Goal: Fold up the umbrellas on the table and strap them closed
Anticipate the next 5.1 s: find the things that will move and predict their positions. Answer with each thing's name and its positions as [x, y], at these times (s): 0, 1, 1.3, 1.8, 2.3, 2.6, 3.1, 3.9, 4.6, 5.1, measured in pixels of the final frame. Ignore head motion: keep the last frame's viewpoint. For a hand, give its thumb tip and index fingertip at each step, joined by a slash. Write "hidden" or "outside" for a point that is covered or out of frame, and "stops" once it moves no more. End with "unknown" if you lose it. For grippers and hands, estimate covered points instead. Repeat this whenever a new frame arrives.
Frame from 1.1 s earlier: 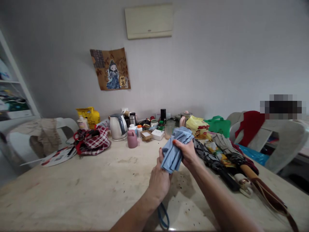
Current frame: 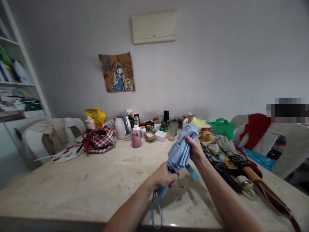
light blue folding umbrella: [178, 159] [181, 159] [179, 155] [182, 150] [182, 155] [173, 160] [176, 159] [174, 161] [167, 162] [161, 160]
left hand: [180, 178]/[178, 169] [183, 177]/[185, 176] [177, 172]/[174, 162] [177, 172]/[177, 171] [165, 154]/[174, 153] [174, 169]/[179, 163] [181, 171]/[175, 161] [173, 159]/[168, 164] [170, 163]/[171, 167] [164, 159]/[165, 164]
right hand: [185, 137]/[185, 134] [185, 141]/[182, 136] [177, 141]/[181, 139] [179, 141]/[181, 138] [184, 152]/[177, 147] [172, 163]/[166, 155] [172, 147]/[174, 145] [171, 149]/[171, 147] [170, 155]/[166, 151] [172, 154]/[170, 157]

